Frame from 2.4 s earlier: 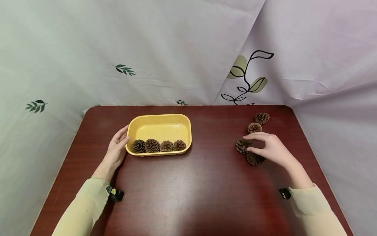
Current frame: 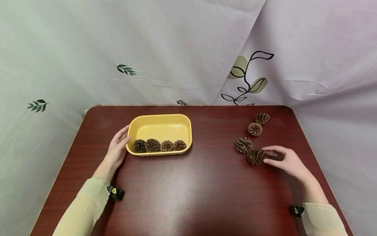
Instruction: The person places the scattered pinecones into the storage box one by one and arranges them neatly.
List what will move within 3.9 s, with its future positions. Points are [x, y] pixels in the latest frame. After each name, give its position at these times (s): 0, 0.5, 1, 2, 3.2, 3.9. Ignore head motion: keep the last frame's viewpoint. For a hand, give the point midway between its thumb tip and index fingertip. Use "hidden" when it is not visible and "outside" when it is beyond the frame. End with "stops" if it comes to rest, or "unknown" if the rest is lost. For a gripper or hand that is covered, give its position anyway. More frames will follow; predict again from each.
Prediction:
large dark pinecone: [256, 157] [249, 152] [230, 143] [181, 130] [152, 128] [147, 130]
right hand: [263, 156] [255, 150] [234, 140] [182, 127] [149, 125] [143, 128]

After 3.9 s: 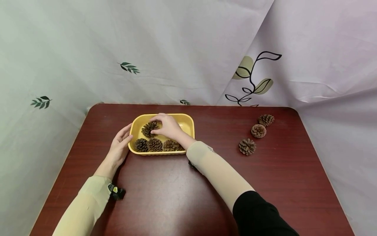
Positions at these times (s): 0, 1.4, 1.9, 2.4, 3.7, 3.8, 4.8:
right hand: [145, 127] [138, 127] [147, 124] [163, 126] [226, 137] [232, 137] [251, 144]

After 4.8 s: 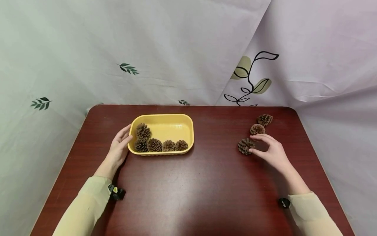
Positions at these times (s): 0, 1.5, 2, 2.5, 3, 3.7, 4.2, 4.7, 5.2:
open gray-brown pinecone: [246, 146] [244, 145] [231, 140] [214, 135] [195, 129] [173, 129] [162, 131] [159, 131] [158, 132]
right hand: [250, 144] [245, 144] [232, 139] [213, 133] [194, 128] [171, 128] [158, 129] [154, 130] [153, 131]

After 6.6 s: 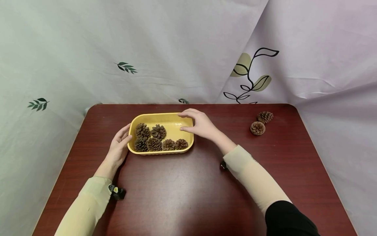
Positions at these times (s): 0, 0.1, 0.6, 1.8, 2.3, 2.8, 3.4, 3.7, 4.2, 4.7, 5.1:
round light brown pinecone: [257, 128] [257, 128] [257, 128] [257, 128] [257, 128] [257, 128] [258, 127] [257, 128] [249, 126] [233, 124] [219, 123]
right hand: [176, 122] [179, 121] [201, 120] [246, 123] [257, 125] [259, 127] [259, 127] [259, 126] [250, 125] [233, 123] [219, 123]

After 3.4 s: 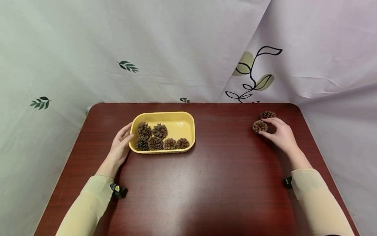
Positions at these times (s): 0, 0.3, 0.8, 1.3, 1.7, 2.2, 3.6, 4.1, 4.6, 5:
round light brown pinecone: [260, 127] [260, 127] [251, 126] [235, 123] [221, 123] [205, 122] [173, 129] [172, 131] stops
right hand: [262, 126] [261, 126] [252, 124] [235, 123] [221, 122] [205, 121] [169, 127] [167, 129] stops

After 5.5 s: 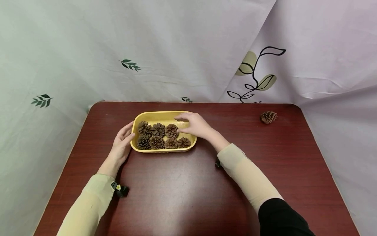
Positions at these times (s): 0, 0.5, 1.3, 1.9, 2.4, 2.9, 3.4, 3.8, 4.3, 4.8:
oval brown pinecone: [269, 117] [269, 117] [269, 117] [269, 117] [269, 117] [269, 117] [270, 117] [270, 117] [269, 117] [260, 117]
right hand: [172, 124] [189, 118] [225, 116] [253, 111] [269, 110] [274, 112] [275, 113] [274, 115] [273, 116] [263, 115]

